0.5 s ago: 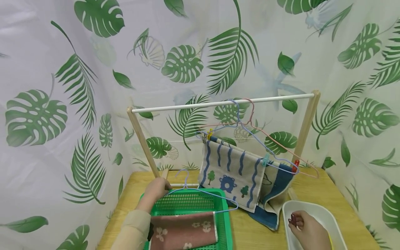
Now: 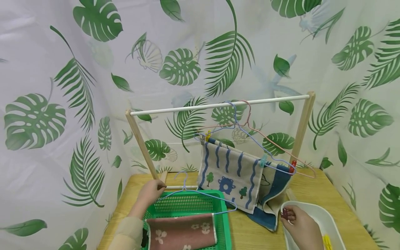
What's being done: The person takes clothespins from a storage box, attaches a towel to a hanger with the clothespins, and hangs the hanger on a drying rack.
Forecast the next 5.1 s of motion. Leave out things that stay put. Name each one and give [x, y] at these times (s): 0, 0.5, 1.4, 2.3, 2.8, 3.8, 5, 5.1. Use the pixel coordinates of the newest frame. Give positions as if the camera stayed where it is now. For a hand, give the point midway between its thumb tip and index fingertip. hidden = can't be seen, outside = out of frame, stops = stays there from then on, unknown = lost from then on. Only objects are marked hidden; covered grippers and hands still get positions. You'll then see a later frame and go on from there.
blue wire hanger: [185, 190] [185, 190] [185, 190] [185, 185] [191, 183] [194, 168] [213, 151] [213, 151]
pink floral towel: [182, 233] [182, 233] [182, 232] [182, 231] [184, 224] [186, 207] [202, 200] [202, 200]
maroon clothespin: [286, 214] [280, 212] [279, 215] [278, 215] [275, 213] [259, 202] [254, 180] [254, 180]
left hand: [175, 183] [174, 190] [175, 193] [174, 188] [177, 185] [176, 172] [185, 156] [186, 156]
right hand: [281, 207] [277, 205] [277, 205] [278, 204] [274, 201] [263, 193] [260, 178] [260, 178]

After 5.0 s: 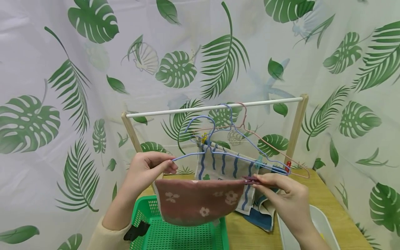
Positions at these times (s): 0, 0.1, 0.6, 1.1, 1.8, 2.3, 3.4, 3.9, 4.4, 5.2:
blue wire hanger: [210, 153] [210, 153] [210, 157] [210, 161] [210, 164] [210, 162] [208, 165] [201, 165] [192, 172] [189, 185]
pink floral towel: [200, 201] [200, 201] [200, 203] [201, 205] [201, 209] [201, 210] [201, 210] [193, 210] [184, 215] [182, 228]
maroon clothespin: [251, 181] [251, 181] [250, 183] [249, 184] [248, 188] [248, 187] [246, 187] [236, 187] [227, 190] [222, 203]
left hand: [182, 158] [183, 158] [183, 161] [184, 165] [185, 167] [184, 167] [185, 169] [177, 171] [170, 176] [169, 189]
right hand: [256, 179] [257, 179] [255, 180] [253, 180] [250, 183] [250, 181] [258, 180] [266, 180] [273, 187] [292, 203]

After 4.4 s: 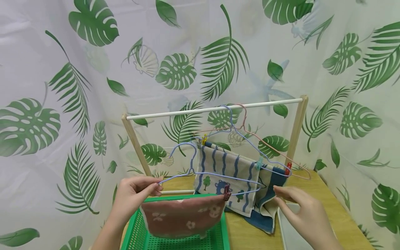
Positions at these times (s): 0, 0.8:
blue wire hanger: [193, 174] [189, 187]
pink floral towel: [184, 217] [182, 230]
maroon clothespin: [227, 192] [222, 205]
left hand: [170, 178] [169, 191]
right hand: [273, 188] [293, 205]

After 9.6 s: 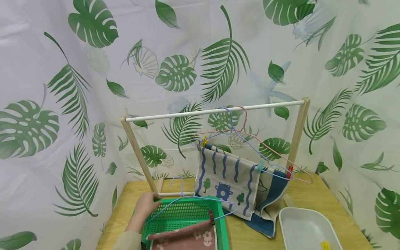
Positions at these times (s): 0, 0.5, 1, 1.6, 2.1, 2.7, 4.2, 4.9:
blue wire hanger: [182, 197] [182, 197] [182, 197] [182, 197] [182, 197] [182, 197] [183, 200] [189, 191]
pale gray clothespin: hidden hidden [303, 236] [282, 218] [265, 213] [261, 213] [261, 217] [268, 214]
left hand: [171, 194] [171, 195] [171, 195] [171, 195] [169, 192] [169, 195] [170, 212] [172, 196]

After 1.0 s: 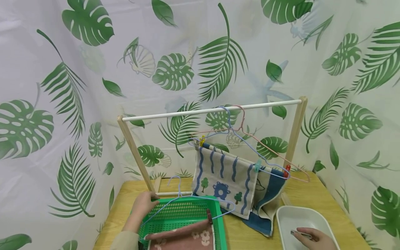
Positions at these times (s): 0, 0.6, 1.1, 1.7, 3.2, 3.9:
blue wire hanger: [180, 197] [180, 197] [180, 197] [180, 197] [180, 199] [187, 191]
pale gray clothespin: [300, 234] [280, 217] [262, 212] [258, 212] [259, 216] [266, 213]
left hand: [168, 194] [169, 195] [167, 192] [166, 195] [167, 212] [170, 195]
right hand: [291, 224] [273, 206] [261, 202] [257, 201] [259, 206] [266, 201]

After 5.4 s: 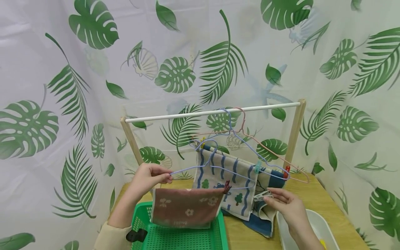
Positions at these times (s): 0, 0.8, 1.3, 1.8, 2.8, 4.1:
blue wire hanger: [209, 165] [215, 146] [223, 133] [235, 132] [242, 136] [240, 142]
pink floral towel: [187, 208] [194, 201] [205, 187] [217, 192] [225, 191] [220, 197]
maroon clothespin: [227, 187] [240, 171] [252, 152] [265, 157] [267, 158] [267, 166]
pale gray clothespin: [262, 197] [244, 179] [224, 171] [206, 168] [190, 169] [188, 170]
left hand: [180, 170] [182, 155] [189, 146] [201, 146] [207, 150] [206, 152]
right hand: [263, 186] [252, 173] [233, 166] [216, 166] [197, 168] [219, 165]

